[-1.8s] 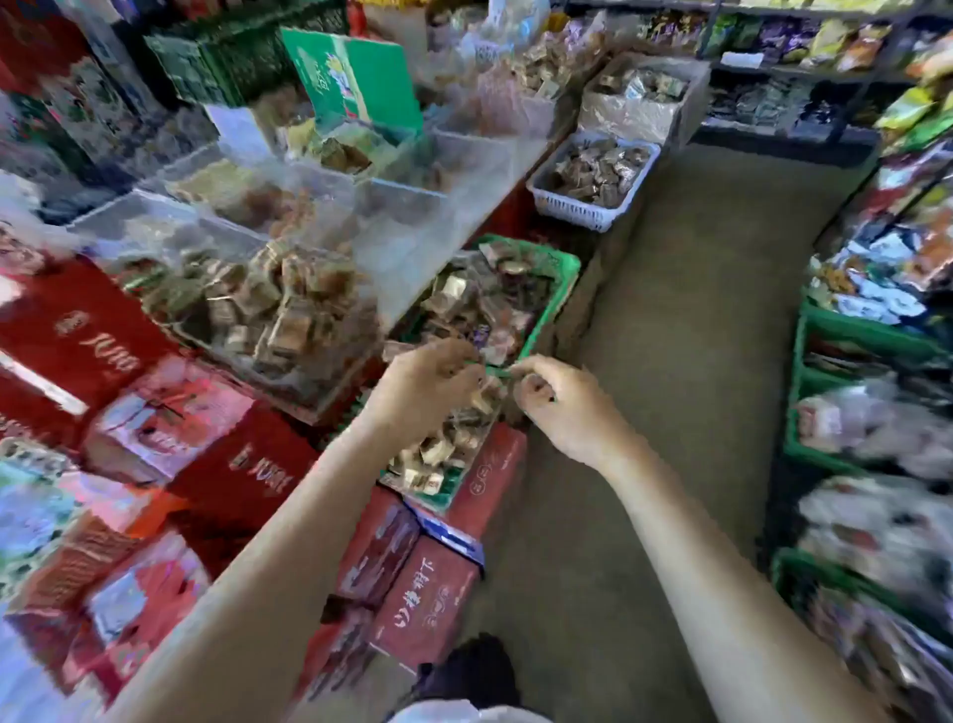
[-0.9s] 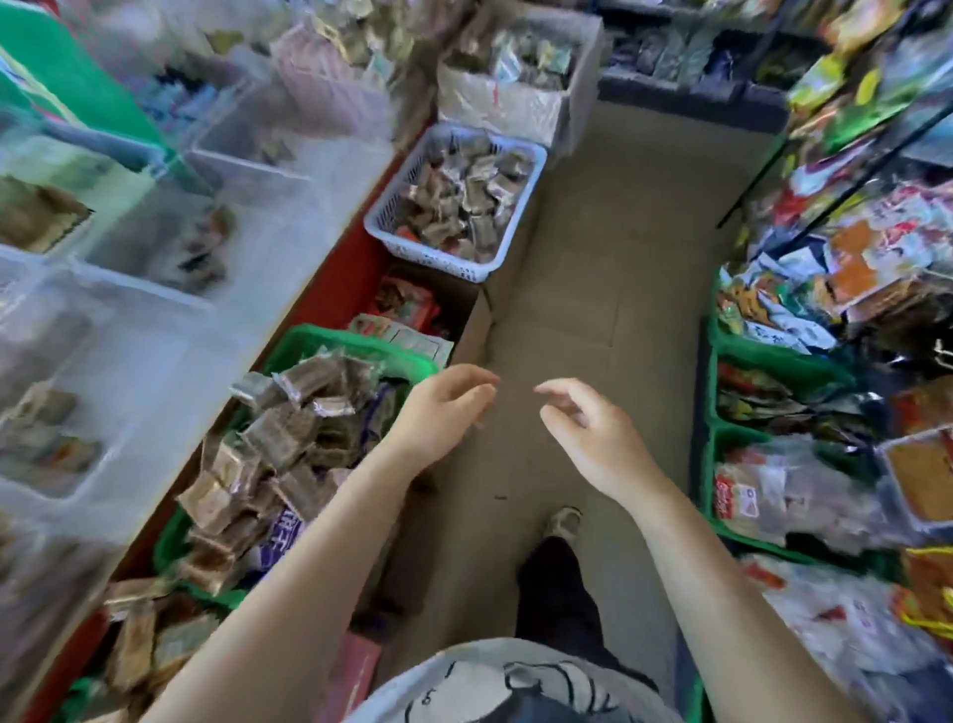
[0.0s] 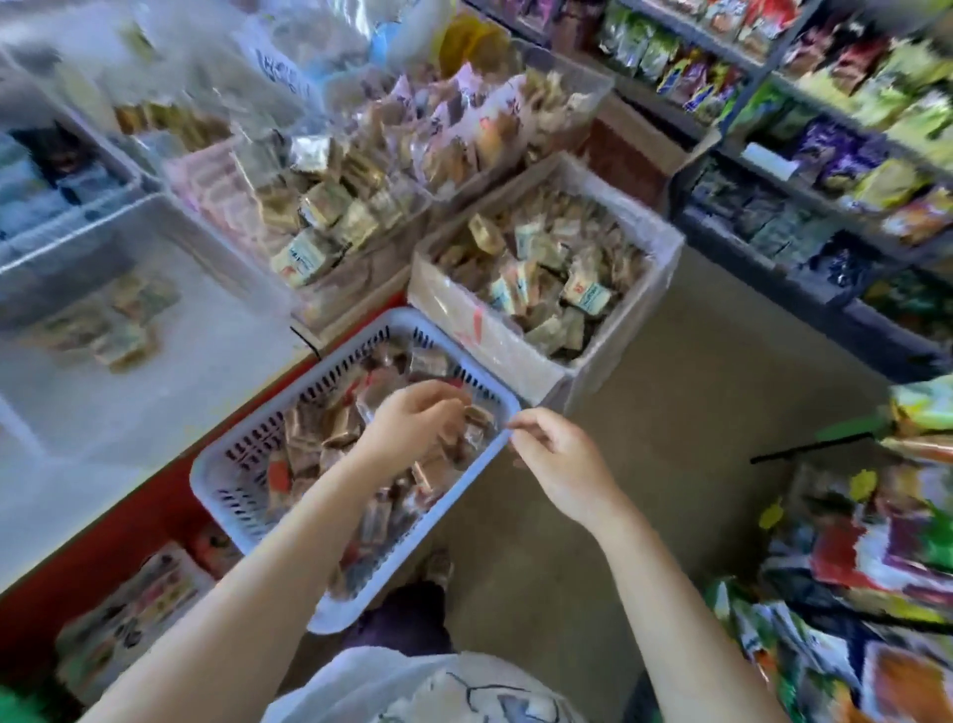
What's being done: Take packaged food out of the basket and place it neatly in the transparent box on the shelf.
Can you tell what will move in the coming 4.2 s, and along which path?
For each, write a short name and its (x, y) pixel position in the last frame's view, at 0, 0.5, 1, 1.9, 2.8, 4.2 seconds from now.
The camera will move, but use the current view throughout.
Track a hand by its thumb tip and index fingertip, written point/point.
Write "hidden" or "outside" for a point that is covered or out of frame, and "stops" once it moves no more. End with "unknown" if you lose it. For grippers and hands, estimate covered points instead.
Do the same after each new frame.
tan cake packet with green label: (514, 291) (538, 259) (520, 179) (286, 283) (146, 373) (196, 322)
left hand: (454, 400)/(470, 402) (488, 243)/(499, 243) (521, 193)/(492, 203) (201, 301)/(198, 308) (132, 388)/(149, 433) (210, 333)/(178, 329)
right hand: (512, 429)/(499, 426) (529, 253)/(538, 251) (523, 186)/(516, 184) (312, 311)/(292, 273) (189, 325)/(172, 312) (251, 198)/(242, 174)

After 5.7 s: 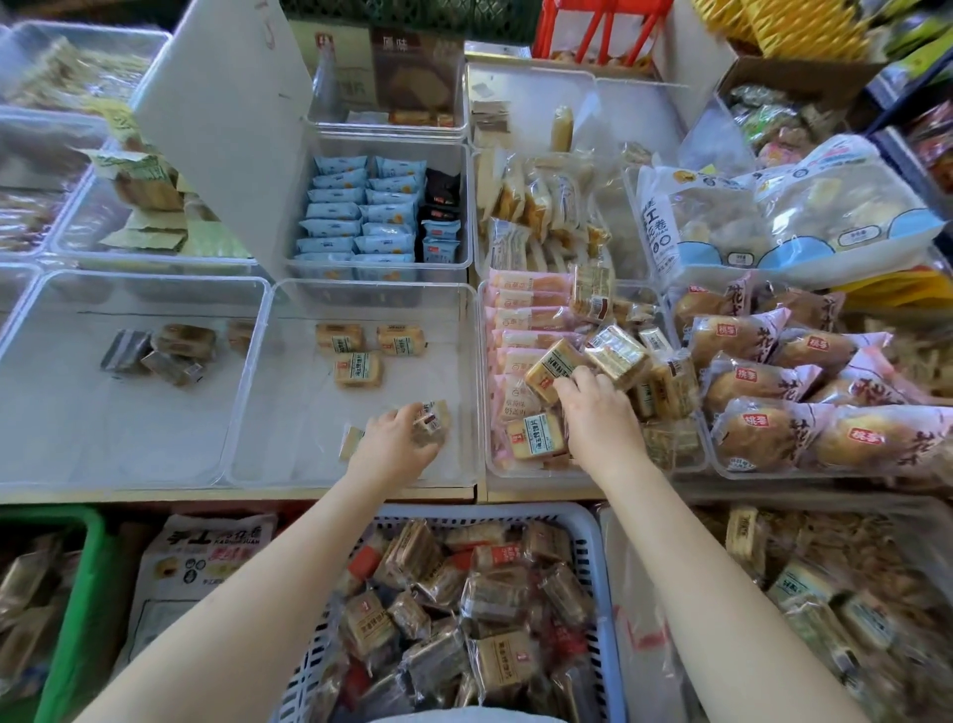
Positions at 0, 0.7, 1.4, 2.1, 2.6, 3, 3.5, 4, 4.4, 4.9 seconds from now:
tan cake packet with green label: (430, 422) (432, 442) (434, 461) (434, 461) (434, 461) (434, 461) (434, 461) hidden hidden hidden
tan cake packet with green label: (615, 355) (500, 401) (422, 409) hidden hidden (365, 400) stops
tan cake packet with green label: (535, 435) (535, 435) (529, 441) (419, 411) (420, 404) stops
tan cake packet with green label: (554, 370) (554, 370) (554, 370) (547, 376) (516, 395) (453, 406) (429, 433) hidden hidden hidden
tan wrapped cake packet: hidden hidden hidden hidden hidden (648, 446) (583, 444) (506, 458) (421, 436) (366, 451)
tan wrapped cake packet: hidden hidden hidden hidden (603, 388) (603, 388) (603, 388) (573, 406) (553, 419) (522, 435)
left hand: (434, 437)/(418, 401) (501, 416)/(492, 386) (398, 439)/(396, 412) (410, 424)/(403, 405) (429, 415)/(412, 388) (450, 428)/(440, 404) (434, 448)/(422, 405) (497, 456)/(506, 410) (425, 441)/(411, 403) (499, 462)/(493, 397)
right hand: (586, 405)/(562, 383) (523, 400)/(521, 379) (535, 431)/(555, 428) (542, 399)/(553, 344) (500, 425)/(519, 335) (526, 441)/(534, 379) (597, 452)/(594, 407) (519, 437)/(521, 418) (557, 428)/(576, 392) (528, 445)/(522, 409)

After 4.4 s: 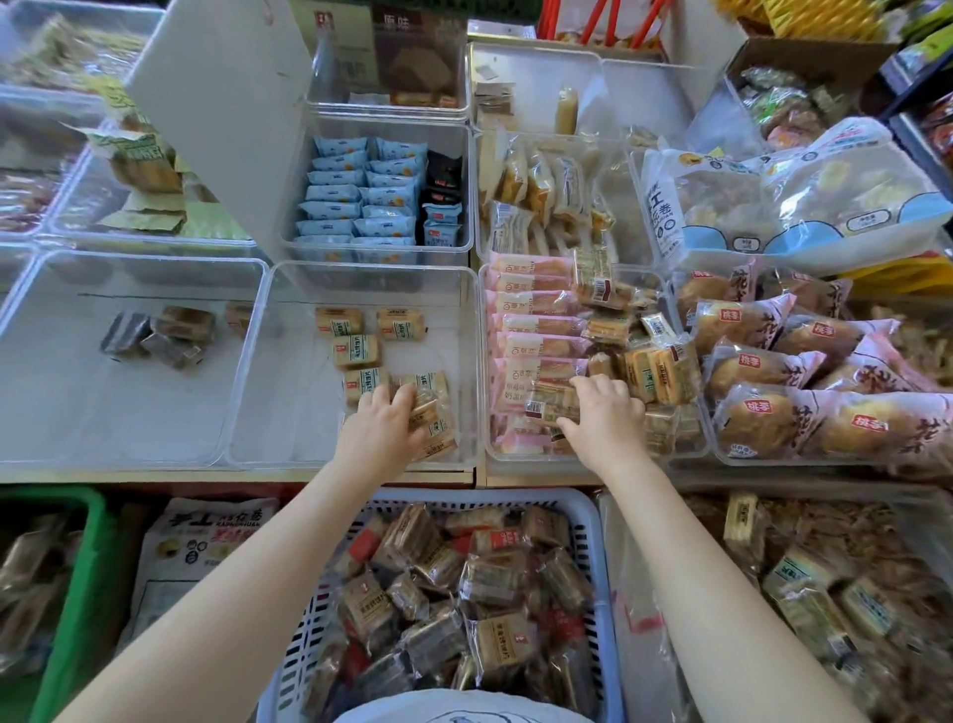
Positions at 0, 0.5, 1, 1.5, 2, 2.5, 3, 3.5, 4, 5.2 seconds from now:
tan wrapped cake packet: (418, 416) (360, 424) (360, 424) (360, 424) (360, 424) (360, 424) (360, 424) (296, 401) stops
tan wrapped cake packet: (552, 402) (521, 417) (444, 391) (439, 393) hidden hidden hidden hidden hidden hidden
tan cake packet with green label: (657, 431) (657, 431) (630, 426) (621, 434) (499, 430) (416, 399) (408, 353) stops
tan wrapped cake packet: hidden hidden (573, 424) (573, 424) (568, 422) (563, 421) (500, 417) (437, 425) stops
tan wrapped cake packet: (652, 374) (652, 374) (652, 374) (652, 374) (652, 374) (652, 374) (652, 374) (652, 374) (651, 371) (401, 394)
left hand: (424, 424)/(411, 387) (498, 444)/(492, 379) (444, 409)/(439, 384) (446, 421)/(431, 396) (495, 432)/(494, 420) (411, 404)/(396, 387) (493, 445)/(490, 385) (334, 423)/(324, 433) (523, 392)/(522, 372) (413, 409)/(398, 384)
right hand: (557, 412)/(576, 377) (527, 428)/(522, 392) (632, 432)/(662, 409) (628, 436)/(644, 415) (528, 440)/(519, 403) (585, 438)/(584, 395) (488, 435)/(501, 399) (462, 450)/(465, 421) (656, 382)/(703, 366) (556, 407)/(571, 366)

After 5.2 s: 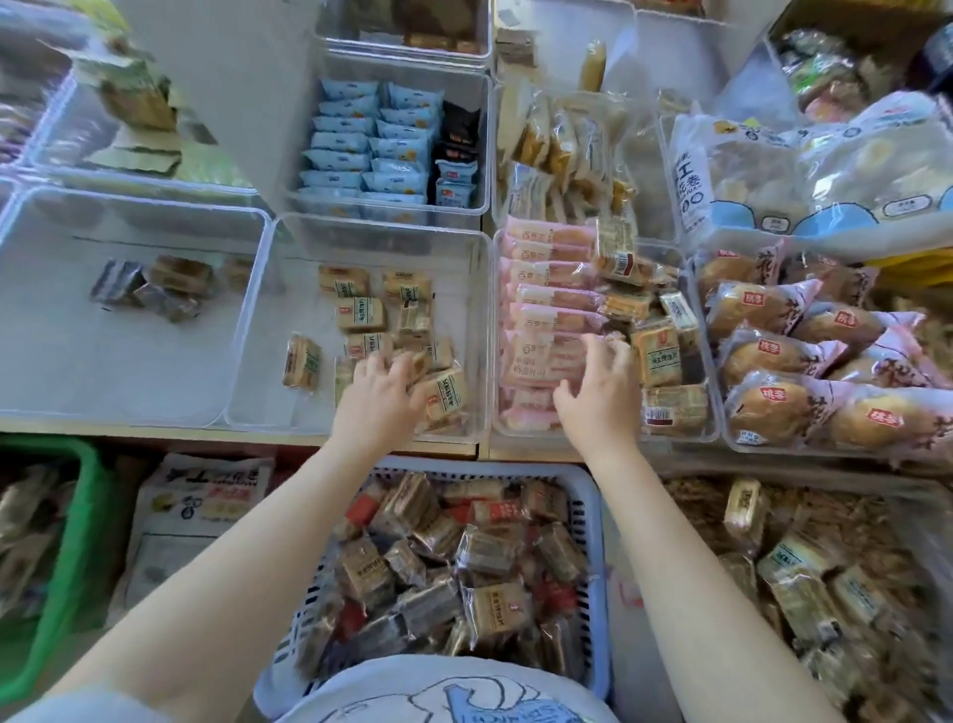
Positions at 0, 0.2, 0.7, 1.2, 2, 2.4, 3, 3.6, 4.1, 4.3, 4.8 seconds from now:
tan wrapped cake packet: (613, 353) (612, 353) (616, 356) (459, 387) (447, 364) hidden hidden hidden hidden hidden hidden
tan cake packet with green label: (657, 353) (657, 353) (657, 353) (657, 353) (655, 348) (516, 394) (450, 361) (463, 361) hidden hidden hidden
tan cake packet with barcode: (675, 408) (675, 408) (675, 408) (675, 408) (675, 408) (675, 408) (675, 408) (646, 389) (485, 383) (443, 357) (422, 336)
tan cake packet with barcode: hidden hidden hidden hidden hidden hidden hidden hidden (664, 413) (664, 413) (644, 409)
left hand: (420, 379)/(405, 351) (418, 378)/(408, 354) (426, 380)/(408, 348) (477, 389)/(467, 385) (461, 378)/(444, 347) (507, 427)/(506, 345) (435, 388)/(420, 332) (536, 420)/(543, 371) (464, 414)/(455, 373) (409, 374)/(412, 343) (474, 376)/(456, 340)
right hand: (568, 384)/(587, 343) (616, 380)/(629, 352) (607, 365)/(633, 356) (487, 403)/(485, 369) (636, 365)/(677, 358) (514, 414)/(528, 363) (623, 403)/(618, 398) (617, 397)/(670, 366) (527, 406)/(539, 340) (520, 426)/(521, 386) (626, 406)/(663, 388)

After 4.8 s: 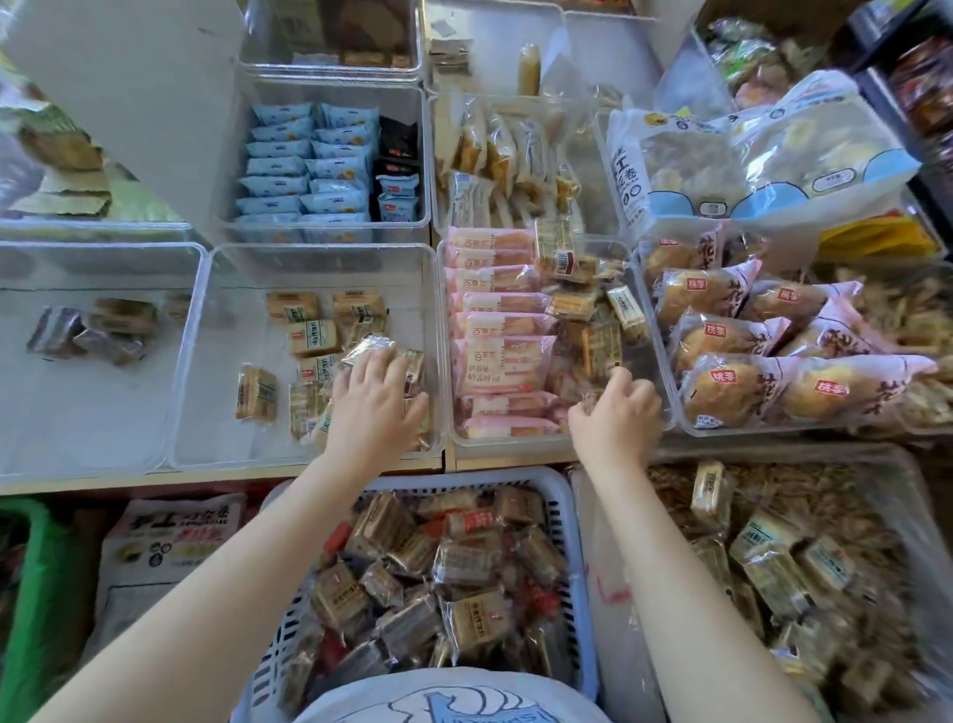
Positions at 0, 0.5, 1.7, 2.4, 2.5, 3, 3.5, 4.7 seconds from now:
tan cake packet with barcode: (369, 355) (310, 351) stops
tan cake packet with barcode: (596, 405) (586, 389) (405, 362) (403, 363) (403, 363) hidden hidden hidden
tan wrapped cake packet: (600, 349) (600, 349) (600, 352) (569, 382) (543, 360) (385, 324) (359, 351) (359, 351)
pink snack packet: (506, 402) (506, 402) (506, 402) (506, 402) (506, 402) (495, 396) (496, 381) hidden
tan cake packet with green label: (555, 249) (555, 249) (555, 249) (555, 249) (555, 249) (555, 249) (555, 249) (493, 363)
left hand: (425, 389)/(405, 355) (483, 402)/(477, 375) (464, 396)/(436, 350) (481, 421)/(462, 347) (497, 418)/(482, 341) (418, 360)/(404, 313) (470, 390)/(465, 368) (499, 389)/(489, 330)
right hand: (582, 404)/(616, 382) (554, 411)/(616, 346) (587, 380)/(622, 357) (555, 401)/(584, 363) (545, 381)/(573, 346) (496, 407)/(501, 403) (519, 410)/(515, 366) (518, 337)/(522, 328)

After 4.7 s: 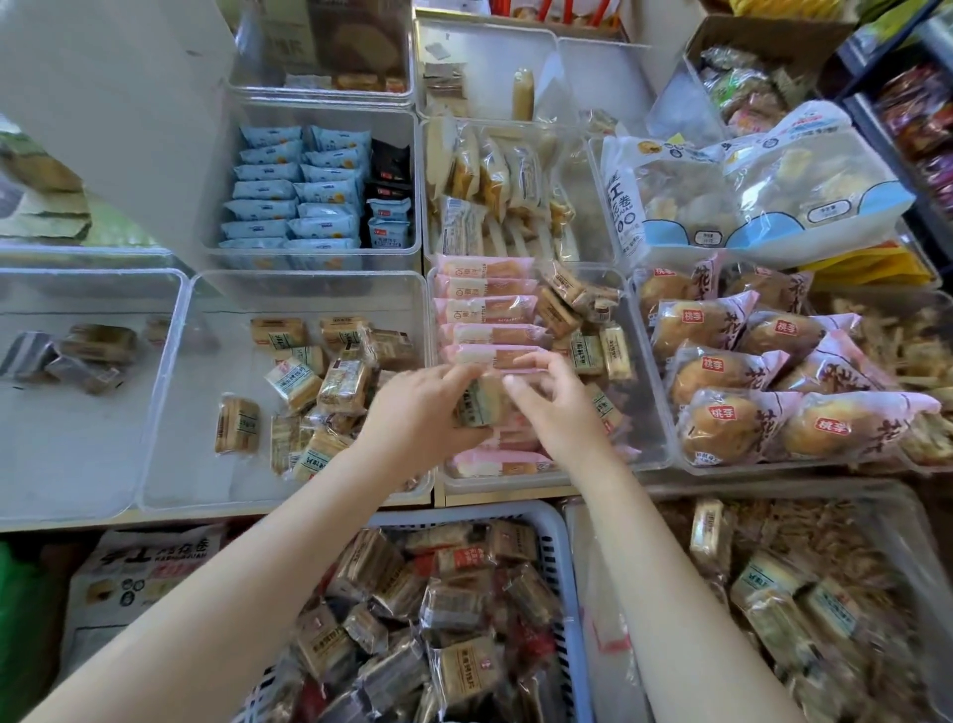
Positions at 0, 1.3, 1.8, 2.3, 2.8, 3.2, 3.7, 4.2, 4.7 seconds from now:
tan cake packet with green label: (482, 400) (390, 388) (394, 379) stops
tan wrapped cake packet: (555, 312) (559, 319) (463, 475) (400, 440) (398, 448) stops
tan cake packet with green label: (603, 410) (603, 410) (603, 410) (588, 413) (590, 411) (428, 418) (238, 418) (237, 477) (237, 477)
left hand: (489, 428)/(479, 366) (394, 430)/(389, 376) (476, 466)/(460, 402) (403, 455)/(403, 398) (413, 453)/(394, 407) (425, 464)/(390, 371) (260, 447)/(242, 412) (412, 426)/(380, 374) (477, 429)/(451, 370)
right hand: (509, 376)/(513, 365) (584, 330)/(578, 335) (485, 439)/(488, 449) (579, 433)/(597, 407) (571, 435)/(621, 422) (439, 455)/(436, 387) (401, 442)/(399, 406) (482, 420)/(490, 379) (606, 377)/(627, 368)

